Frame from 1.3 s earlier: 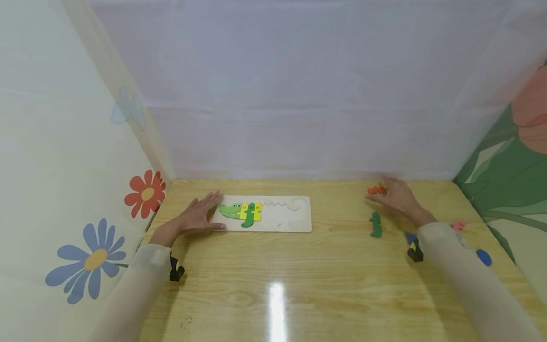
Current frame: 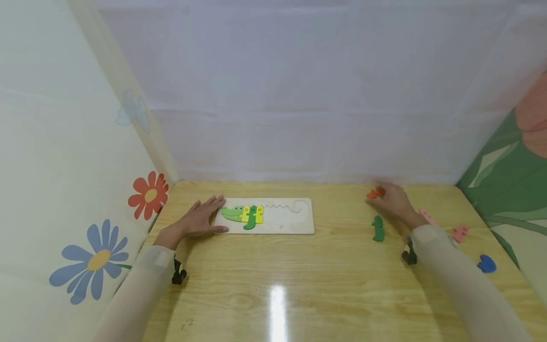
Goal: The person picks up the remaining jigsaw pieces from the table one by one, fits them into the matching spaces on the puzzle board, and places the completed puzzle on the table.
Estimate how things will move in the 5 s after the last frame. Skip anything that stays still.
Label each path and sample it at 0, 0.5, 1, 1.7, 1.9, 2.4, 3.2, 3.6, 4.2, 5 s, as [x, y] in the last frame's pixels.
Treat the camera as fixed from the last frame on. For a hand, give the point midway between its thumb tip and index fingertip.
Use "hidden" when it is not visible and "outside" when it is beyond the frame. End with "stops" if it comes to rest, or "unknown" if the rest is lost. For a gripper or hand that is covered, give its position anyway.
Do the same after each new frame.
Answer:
orange puzzle piece: [375, 193] [374, 194] [374, 195] [373, 197] [371, 196] [364, 193] [355, 192] [348, 193] [340, 196] [327, 199]
right hand: [362, 191] [362, 191] [363, 195] [363, 197] [361, 196] [353, 194] [344, 193] [337, 194] [329, 195] [316, 200]

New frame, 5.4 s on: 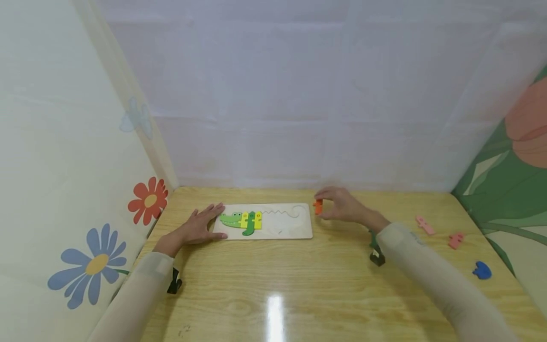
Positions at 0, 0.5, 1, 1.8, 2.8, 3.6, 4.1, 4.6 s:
orange puzzle piece: [319, 206] [310, 208] [302, 210] [291, 215] [279, 219] [269, 221] stops
right hand: [308, 207] [299, 209] [291, 211] [279, 215] [267, 220] [256, 221] stops

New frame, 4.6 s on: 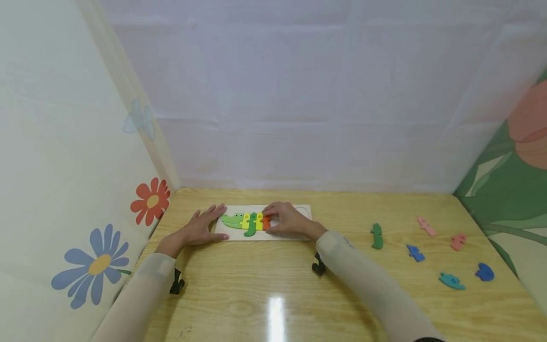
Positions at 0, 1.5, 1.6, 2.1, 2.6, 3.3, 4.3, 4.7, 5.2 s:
right hand: [254, 223] [255, 223] [255, 223] [256, 222] [261, 220] [272, 220] [289, 223] [297, 222] [310, 221]

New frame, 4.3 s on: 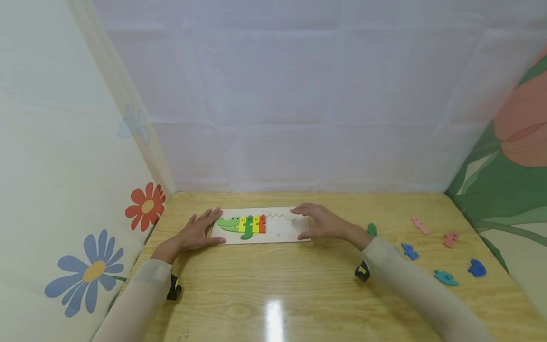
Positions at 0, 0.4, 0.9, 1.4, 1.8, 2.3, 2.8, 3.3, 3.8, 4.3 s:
right hand: [285, 225] [294, 224] [307, 222] [322, 218] [332, 217] [347, 214] [362, 211] [378, 210] [393, 210] [401, 213]

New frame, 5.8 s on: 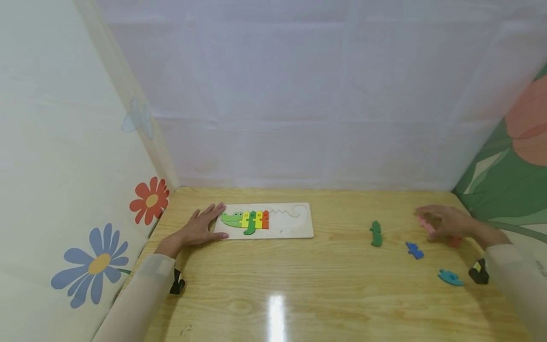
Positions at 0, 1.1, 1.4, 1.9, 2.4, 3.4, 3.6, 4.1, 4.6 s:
slim light pink puzzle piece: [426, 225] [424, 225] [424, 225] [422, 225] [420, 225] [417, 221] [416, 219] [412, 213] [404, 210]
right hand: [412, 225] [411, 225] [411, 225] [410, 225] [409, 225] [405, 221] [404, 220] [402, 211] [393, 210]

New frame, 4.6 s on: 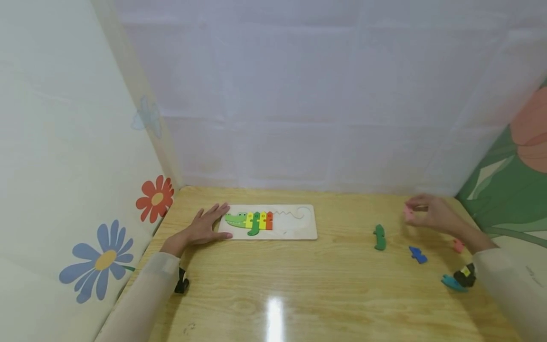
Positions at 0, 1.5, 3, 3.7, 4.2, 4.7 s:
slim light pink puzzle piece: [409, 214] [382, 214] [353, 215] [341, 218] [330, 221] [318, 222]
right hand: [397, 213] [369, 214] [342, 214] [330, 218] [319, 221] [307, 222]

